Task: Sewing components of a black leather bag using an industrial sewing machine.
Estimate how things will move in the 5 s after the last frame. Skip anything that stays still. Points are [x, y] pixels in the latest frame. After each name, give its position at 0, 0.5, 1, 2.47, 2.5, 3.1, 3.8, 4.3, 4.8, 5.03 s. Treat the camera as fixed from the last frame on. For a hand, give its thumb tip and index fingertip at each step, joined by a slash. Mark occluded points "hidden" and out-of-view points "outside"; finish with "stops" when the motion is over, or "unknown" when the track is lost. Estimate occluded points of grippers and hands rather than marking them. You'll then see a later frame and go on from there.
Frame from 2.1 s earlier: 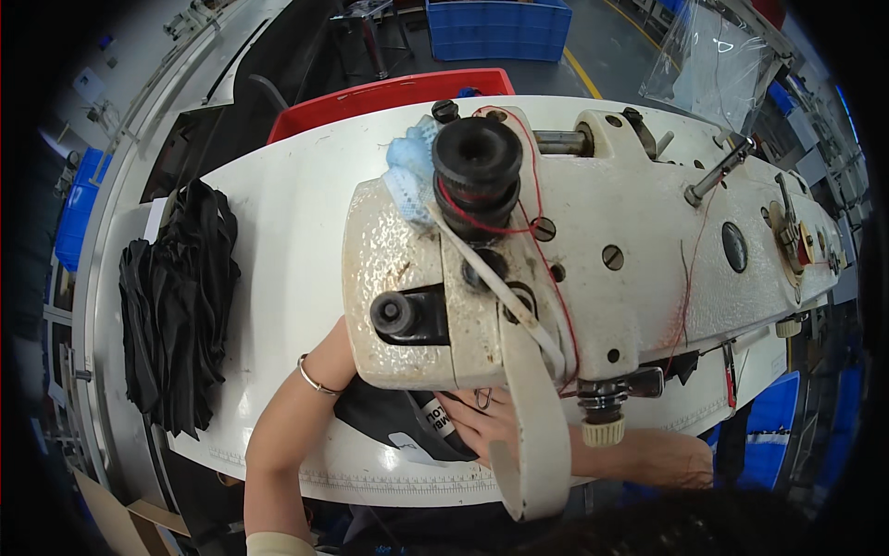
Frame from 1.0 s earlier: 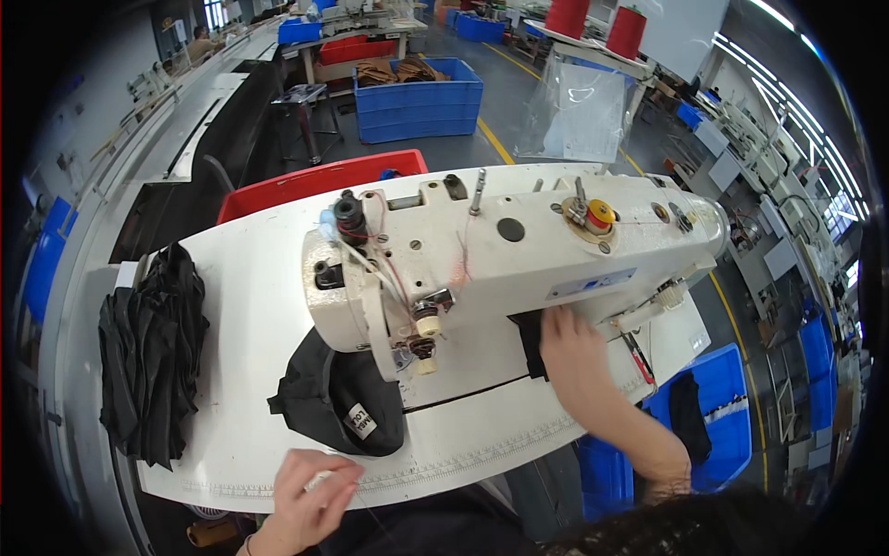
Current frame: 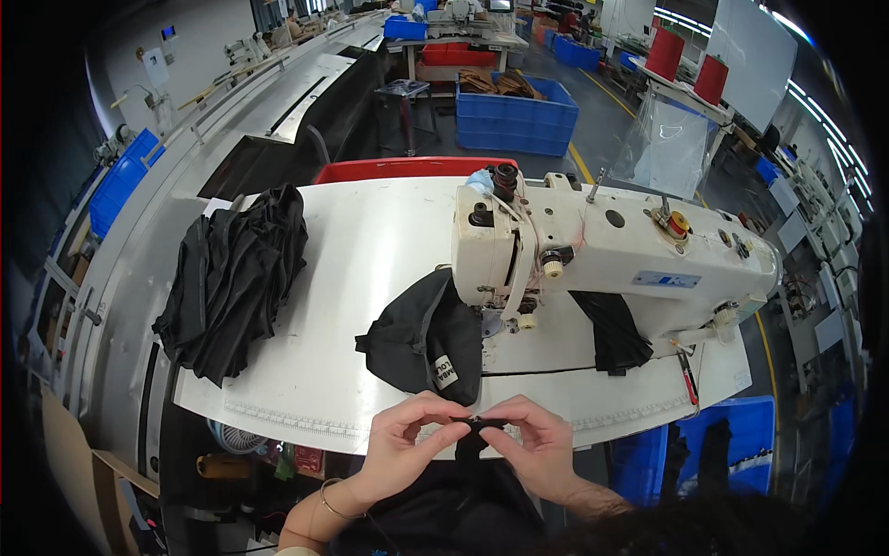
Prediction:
black bag piece with white label: [424, 338] [424, 338] [424, 338] [424, 338] [424, 338] [424, 338] [416, 313] [410, 287] [400, 298] [398, 282]
black zipper strip: [474, 431] [631, 475] [523, 452] [467, 459] [468, 459] [461, 508] [479, 406] [482, 415] stops
left hand: [461, 431]/[466, 414] [286, 406]/[283, 403] [501, 484]/[511, 445] [372, 431]/[381, 430] [355, 428]/[365, 429] [443, 510]/[450, 497] [434, 407]/[444, 372] [455, 365]/[462, 349] [453, 382]/[465, 361] [443, 356]/[459, 341]
right hand: [478, 439]/[484, 410] [675, 429]/[662, 432] [554, 428]/[548, 422] [585, 438]/[556, 441] [602, 440]/[577, 442] [457, 522]/[445, 493] [507, 388]/[494, 356] [507, 381]/[509, 379] [510, 391]/[504, 387] [509, 385]/[505, 375]

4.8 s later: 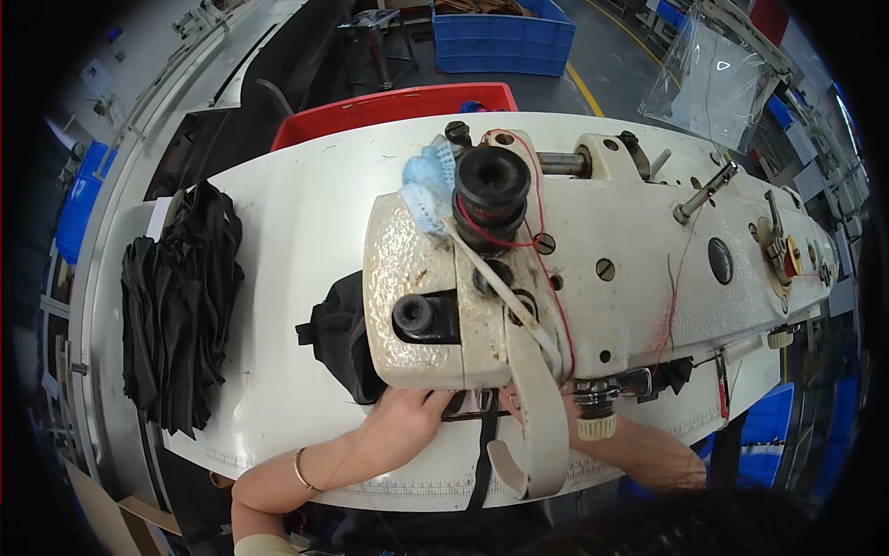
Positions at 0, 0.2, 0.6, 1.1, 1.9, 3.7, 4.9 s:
black bag piece with white label: [347, 341] [337, 323] [334, 324] [336, 321] [336, 327] [354, 311] [338, 350]
black zipper strip: [485, 452] [479, 454] [463, 452] [466, 454] [466, 456] [474, 444] [469, 461]
left hand: [441, 412]/[454, 386] [424, 385]/[443, 366] [430, 409]/[452, 382] [422, 406]/[449, 381] [430, 409]/[456, 386] [440, 391]/[453, 375] [434, 417]/[457, 397]
right hand: [514, 408]/[506, 402] [513, 407]/[507, 393] [490, 410]/[477, 398] [477, 439]/[468, 392] [492, 413]/[466, 396] [506, 386]/[481, 370] [500, 424]/[486, 415]

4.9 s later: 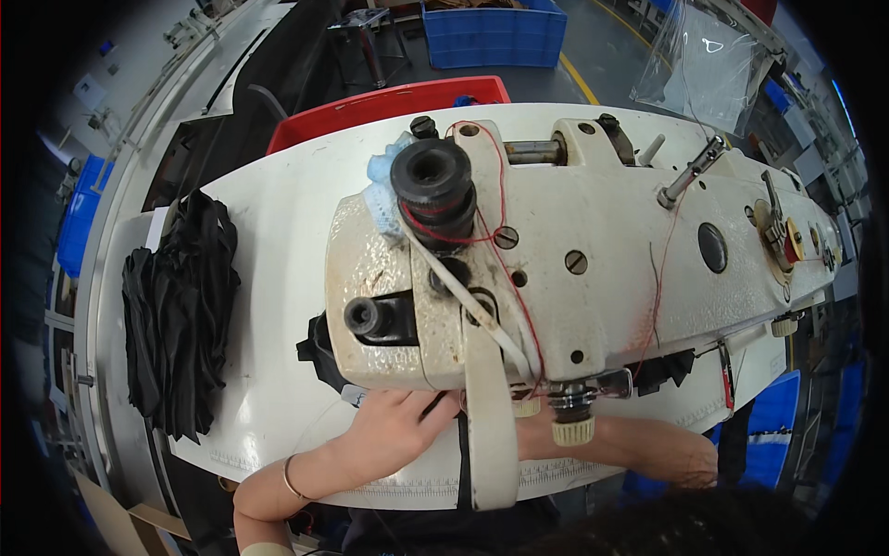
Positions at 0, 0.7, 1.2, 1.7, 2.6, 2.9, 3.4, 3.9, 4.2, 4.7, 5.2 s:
black bag piece with white label: [328, 354] [325, 379] [326, 332] [385, 395] [335, 357] [397, 404] [396, 404] [403, 403] [402, 401] [394, 411] [336, 285]
black zipper strip: [464, 459] [463, 465] [465, 435] [459, 427] [463, 413] [470, 430] [468, 432] [470, 432] [470, 430] [463, 414] hidden
left hand: [426, 416]/[446, 396] [432, 435]/[448, 414] [430, 390]/[444, 369] [434, 524]/[439, 515] [302, 350]/[316, 344] [442, 505]/[455, 492] [433, 507]/[450, 489] [445, 504]/[461, 485] [447, 500]/[461, 482] [443, 484]/[455, 466] [427, 408]/[451, 385]
right hand: [493, 421]/[478, 412] [496, 434]/[489, 424] [479, 409]/[461, 386] [467, 497]/[452, 472] [502, 514]/[485, 492] [497, 516]/[483, 496] [496, 519]/[482, 499] [492, 521]/[481, 500] [493, 522]/[481, 500] [491, 518]/[480, 484] [483, 443]/[457, 416]

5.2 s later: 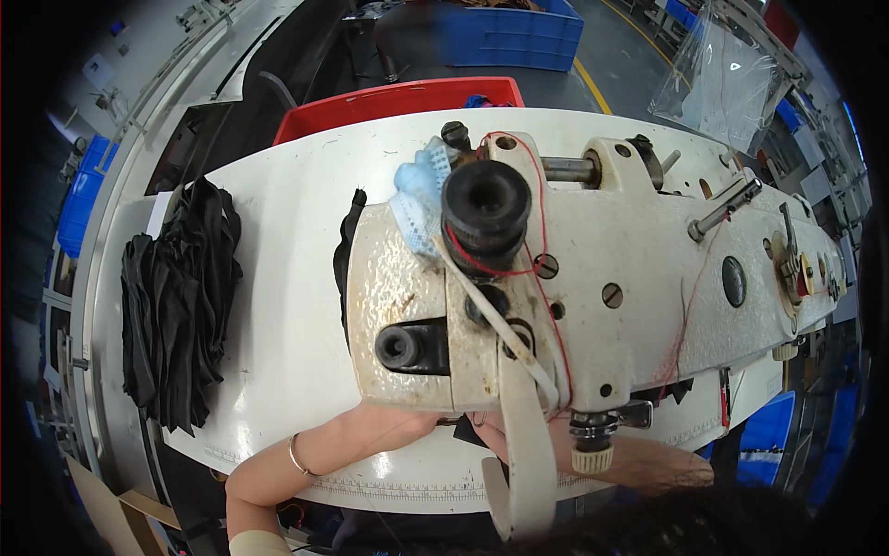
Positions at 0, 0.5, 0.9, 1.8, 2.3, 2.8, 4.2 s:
black bag piece with white label: [347, 278] [442, 423] [348, 240] [364, 260] [325, 398] [297, 416] [309, 337]
black zipper strip: hidden hidden hidden [524, 476] [471, 480] [437, 469] [445, 460]
left hand: [433, 411]/[460, 390] [430, 406]/[455, 384] [433, 410]/[458, 387] [417, 372]/[441, 347] [379, 420]/[391, 412] [416, 401]/[409, 367] [434, 327]/[444, 288]
right hand: [488, 451]/[464, 421] [488, 438]/[480, 415] [503, 407]/[498, 381] [499, 391]/[470, 367] [442, 442]/[447, 427] [435, 403]/[424, 392] [496, 418]/[469, 392]

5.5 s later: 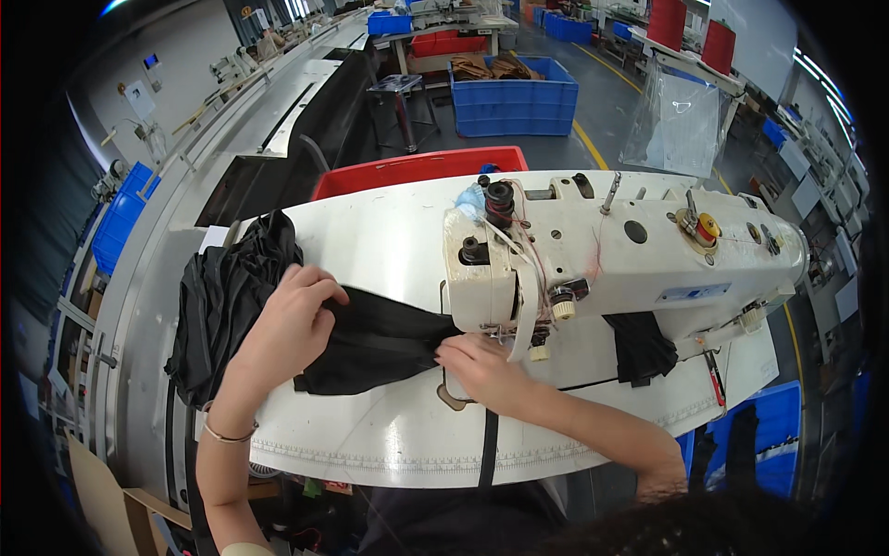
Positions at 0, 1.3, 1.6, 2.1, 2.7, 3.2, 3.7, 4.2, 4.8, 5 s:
black bag piece with white label: [372, 341] [379, 353] [369, 356] [354, 354] [350, 355] [350, 354] [366, 366] [368, 365] [369, 341] [377, 339]
black zipper strip: [490, 438] [489, 405] [483, 431] [481, 454] hidden hidden [484, 444] [486, 436] stops
left hand: [327, 315]/[337, 300] [459, 375]/[474, 350] [451, 383]/[463, 360] [449, 396]/[464, 374] [453, 404]/[467, 374] [456, 397]/[474, 377] [470, 399]/[483, 379] [464, 399]/[478, 379] [460, 387]/[476, 368] [463, 391]/[482, 370]
right hand: [446, 368]/[442, 355] [494, 488]/[473, 451] [504, 430]/[496, 399] [499, 419]/[513, 417] [503, 427]/[494, 416] [499, 423]/[488, 407] [516, 418]/[519, 417] [504, 413]/[488, 392] [502, 392]/[490, 374] [511, 393]/[495, 383]

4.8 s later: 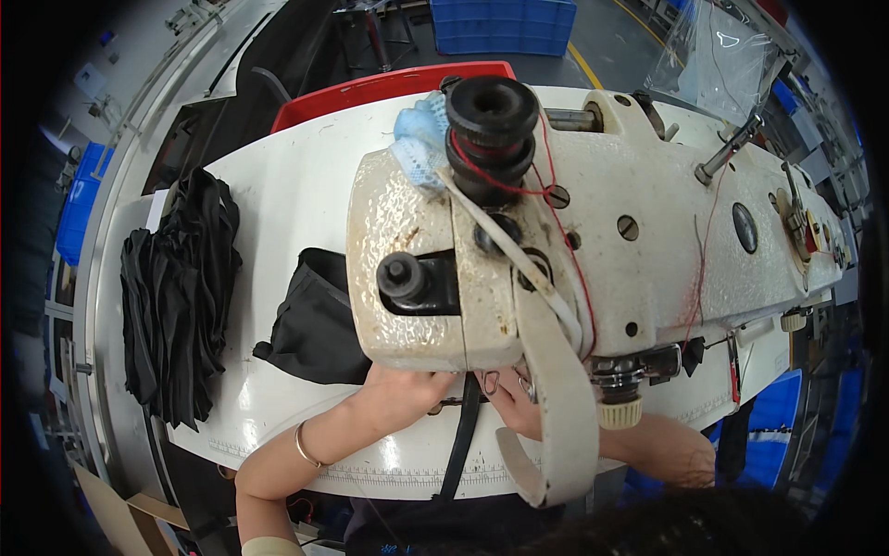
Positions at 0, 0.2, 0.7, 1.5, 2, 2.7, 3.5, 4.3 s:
black bag piece with white label: [320, 322] [328, 320] [334, 323] [332, 322] [335, 342] [329, 365] [418, 403] [415, 396]
black zipper strip: [463, 438] [469, 438] [469, 436] [466, 425] [472, 433] [471, 444] [485, 415] [484, 414]
left hand: [439, 375]/[460, 351] [443, 381]/[468, 355] [458, 376]/[466, 362] [446, 371]/[452, 350] [426, 362]/[445, 344] [451, 408]/[472, 384] [441, 508]/[443, 502] [438, 493]/[453, 480]
right hand: [493, 385]/[477, 364] [504, 382]/[484, 370] [511, 375]/[492, 357] [521, 391]/[494, 369] [507, 412]/[490, 394] [512, 415]/[505, 408] [506, 486]/[491, 469] [510, 492]/[497, 474]

